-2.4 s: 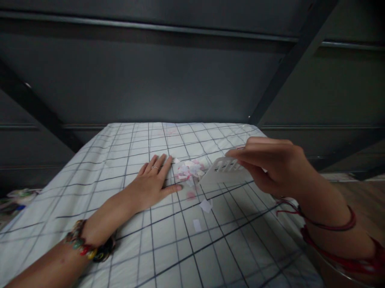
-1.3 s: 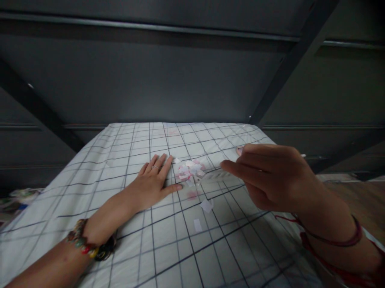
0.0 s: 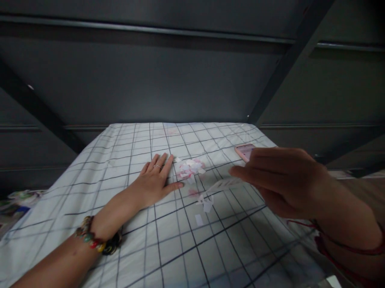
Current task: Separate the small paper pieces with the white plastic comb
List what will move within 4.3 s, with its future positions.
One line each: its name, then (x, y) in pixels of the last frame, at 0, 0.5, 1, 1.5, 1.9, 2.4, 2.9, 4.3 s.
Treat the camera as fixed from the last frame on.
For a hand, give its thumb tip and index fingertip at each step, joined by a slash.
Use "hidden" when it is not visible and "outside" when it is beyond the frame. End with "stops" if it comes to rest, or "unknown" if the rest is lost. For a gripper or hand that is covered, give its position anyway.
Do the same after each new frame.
white plastic comb: (226, 186) (242, 214) (241, 196) (220, 228) (242, 248) outside (222, 177) (214, 181)
small bunch of white paper pieces: (205, 205) (204, 225) (202, 233) (202, 233) (225, 266) hidden hidden hidden
left hand: (183, 183)/(172, 158) (182, 183)/(172, 157) (183, 183)/(172, 157) (173, 217)/(184, 163) (188, 246)/(208, 179) (193, 263)/(222, 213) (178, 194)/(175, 155) (178, 197)/(179, 159)
right hand: (257, 175)/(233, 176) (284, 202)/(257, 201) (284, 193)/(251, 186) (262, 226)/(233, 225) (297, 243)/(265, 240) unknown

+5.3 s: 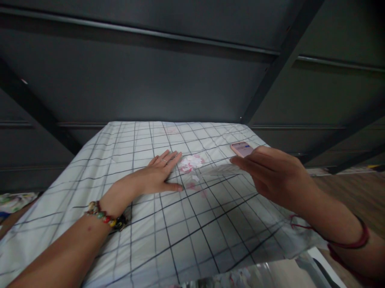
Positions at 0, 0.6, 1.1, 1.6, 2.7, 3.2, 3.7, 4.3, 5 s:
white plastic comb: (220, 170) (219, 173) (218, 170) (218, 170) (216, 174) (207, 167) (204, 171) (199, 159) (203, 152)
right hand: (252, 164)/(232, 164) (252, 167)/(231, 167) (249, 163)/(230, 164) (247, 163)/(228, 163) (239, 165)/(219, 166) (233, 161)/(214, 163) (234, 160)/(213, 163) (223, 149)/(207, 154) (222, 144)/(208, 145)

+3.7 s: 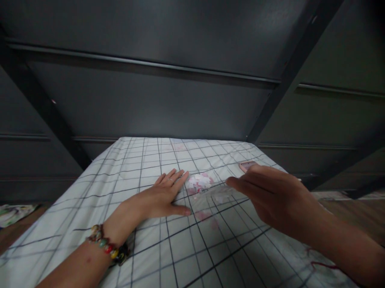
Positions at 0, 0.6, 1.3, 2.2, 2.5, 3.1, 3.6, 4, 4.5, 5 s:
white plastic comb: (218, 194) (210, 179) (214, 172) (218, 177) (223, 177) (223, 181) (216, 183) (225, 179) (239, 207) (231, 217)
left hand: (189, 214)/(187, 175) (190, 215)/(187, 175) (195, 214)/(187, 173) (193, 215)/(187, 172) (193, 214)/(185, 173) (192, 214)/(187, 172) (189, 217)/(187, 170) (187, 226)/(186, 172) (182, 227)/(186, 174) (178, 233)/(183, 176)
right hand: (251, 184)/(227, 186) (237, 171)/(219, 174) (234, 164)/(220, 165) (236, 170)/(220, 171) (241, 169)/(227, 172) (241, 173)/(224, 174) (237, 177)/(223, 183) (251, 176)/(231, 175) (279, 216)/(245, 204) (267, 220)/(234, 208)

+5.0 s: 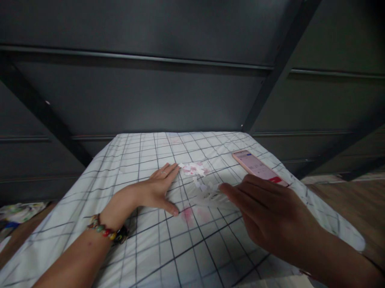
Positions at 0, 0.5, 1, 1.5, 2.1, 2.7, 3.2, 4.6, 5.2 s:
white plastic comb: (214, 198) (211, 210) (189, 251) (172, 282) (212, 233) (235, 179) (230, 183) (226, 202) (244, 207)
small bunch of pink paper pieces: (191, 215) (191, 215) (184, 233) (181, 243) hidden hidden hidden hidden hidden
small bunch of white paper pieces: (203, 186) (203, 186) (203, 186) (203, 186) (206, 185) (209, 183) (206, 194) (208, 201) (209, 205)
left hand: (175, 217)/(178, 168) (165, 223)/(170, 172) (154, 240)/(159, 187) (116, 276)/(132, 209) (129, 260)/(135, 205) (194, 210)/(182, 178) (194, 209)/(182, 179) (191, 210)/(181, 180) (192, 225)/(180, 187)
right hand: (242, 199)/(217, 192) (248, 207)/(220, 204) (229, 252)/(198, 234) outside/(189, 275) (251, 227)/(222, 211) (258, 175)/(241, 171) (257, 177)/(239, 174) (254, 185)/(237, 191) (279, 200)/(254, 201)

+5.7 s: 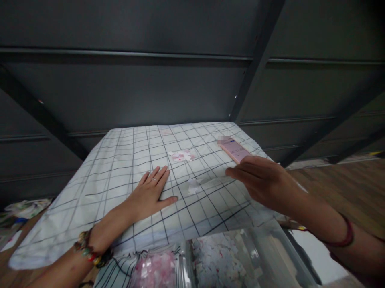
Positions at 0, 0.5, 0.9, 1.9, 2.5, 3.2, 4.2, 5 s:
white plastic comb: (217, 182) (212, 179) (213, 180) (211, 183) (209, 186) (201, 187) (203, 197) (199, 219)
left hand: (177, 198)/(169, 172) (177, 199)/(173, 173) (183, 202)/(191, 187) (181, 201)/(187, 184) (180, 201)/(185, 186) (180, 200)/(184, 180) (158, 205)/(159, 176) (147, 211)/(149, 181)
right hand: (244, 171)/(227, 175) (236, 167)/(222, 171) (236, 172)/(223, 176) (237, 175)/(223, 180) (231, 185)/(223, 186) (224, 181)/(215, 182) (243, 192)/(222, 195) (238, 211)/(212, 212)

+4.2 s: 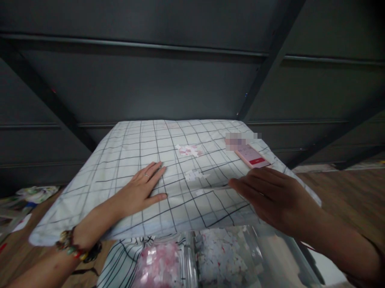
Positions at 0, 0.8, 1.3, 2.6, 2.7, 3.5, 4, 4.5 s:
white plastic comb: (214, 190) (211, 209) (184, 258) (210, 194) (220, 215) (210, 133) (190, 133) (195, 145)
pile of pink and white paper pieces: (188, 150) (188, 150) (188, 150) (188, 150) (188, 150) (188, 150) (188, 150) (195, 159)
small bunch of white paper pieces: (194, 175) (194, 175) (194, 175) (202, 196) (215, 239) hidden hidden hidden
left hand: (166, 196)/(167, 169) (155, 200)/(157, 172) (138, 219)/(142, 185) (181, 209)/(172, 175) (180, 215)/(172, 177) (189, 158)/(171, 144) (185, 164)/(168, 147) (185, 166)/(166, 148)
right hand: (257, 186)/(234, 189) (252, 203)/(224, 203) (238, 265)/(200, 252) (236, 184)/(219, 190) (251, 202)/(231, 208) (224, 128)/(213, 128) (202, 125)/(191, 128) (211, 132)/(204, 140)

